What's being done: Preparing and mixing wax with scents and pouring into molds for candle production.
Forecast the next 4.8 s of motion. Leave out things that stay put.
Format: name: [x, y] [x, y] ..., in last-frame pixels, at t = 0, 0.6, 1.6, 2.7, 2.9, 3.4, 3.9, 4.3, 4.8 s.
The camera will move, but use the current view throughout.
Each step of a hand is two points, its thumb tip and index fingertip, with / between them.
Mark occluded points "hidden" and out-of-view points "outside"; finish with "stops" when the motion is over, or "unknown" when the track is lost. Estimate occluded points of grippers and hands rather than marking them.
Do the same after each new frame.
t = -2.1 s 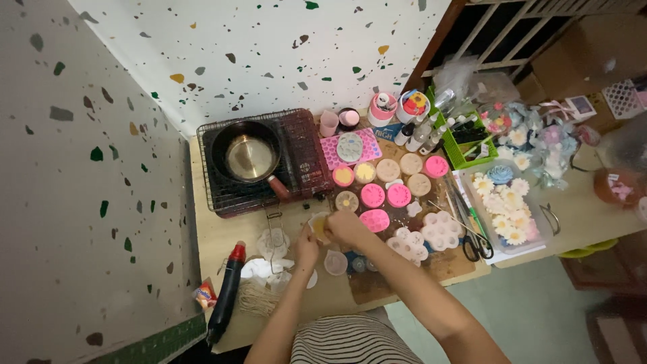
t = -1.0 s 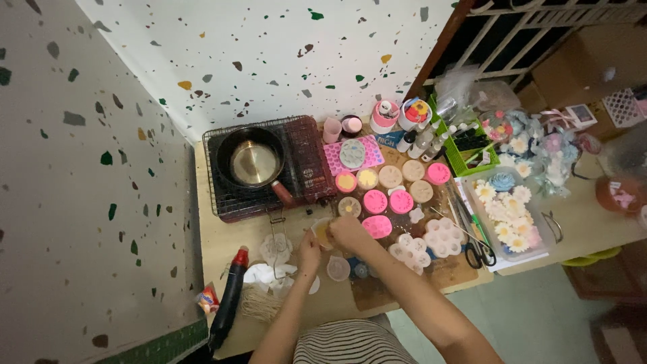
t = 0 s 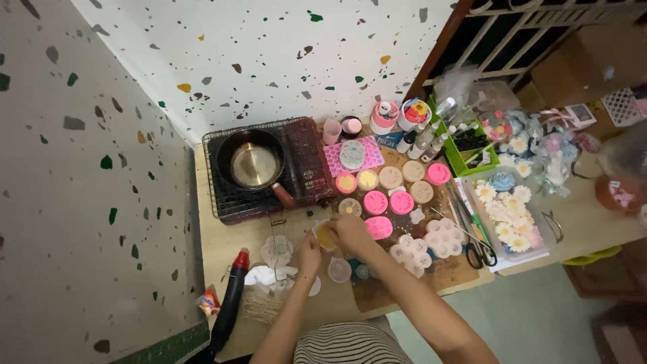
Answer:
large translucent measuring cup: [326, 236] [328, 234] [330, 236] [329, 234] [331, 234] [328, 233] [352, 236] [384, 268] [377, 280]
thin metal stirring spoon: [333, 233] [370, 257] [358, 127] [346, 122] stops
left hand: [316, 237]/[310, 226] [318, 238]/[315, 225] [318, 241]/[311, 230] [346, 280]/[329, 261] [343, 282]/[326, 264] [341, 280]/[323, 261] [337, 279]/[327, 259] [337, 277]/[330, 254] [333, 285]/[332, 257]
right hand: [331, 237]/[334, 235] [377, 267]/[374, 254] [357, 132]/[357, 136] [325, 252]/[329, 222] [325, 249]/[328, 224] [323, 250]/[325, 226] [346, 255]/[353, 222] [381, 286]/[384, 256] [378, 301]/[384, 273]

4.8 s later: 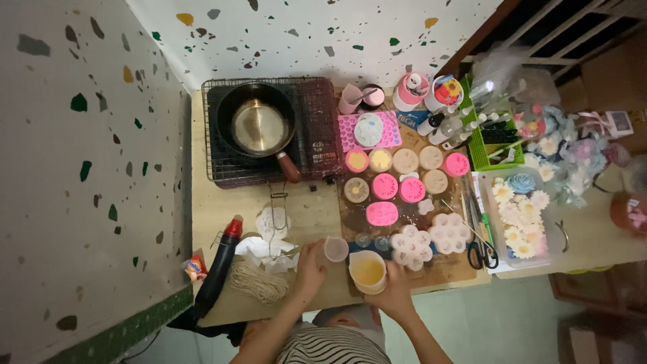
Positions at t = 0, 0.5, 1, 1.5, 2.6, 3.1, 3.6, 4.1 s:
large translucent measuring cup: [368, 272] [362, 272] [359, 270] [360, 272] [365, 273] [364, 273] [368, 267] [341, 204]
left hand: [320, 267]/[323, 239] [326, 273]/[325, 263] [340, 282]/[339, 266] [343, 286]/[346, 266] [347, 286]/[352, 270] [348, 284]/[354, 275] [348, 285]/[351, 266] [292, 290]/[295, 274]
right hand: [366, 293]/[376, 266] [361, 295]/[375, 265] [359, 295]/[373, 267] [358, 296]/[375, 267] [368, 297]/[380, 272] [360, 295]/[379, 268] [357, 284]/[372, 261] [335, 225]/[345, 193]

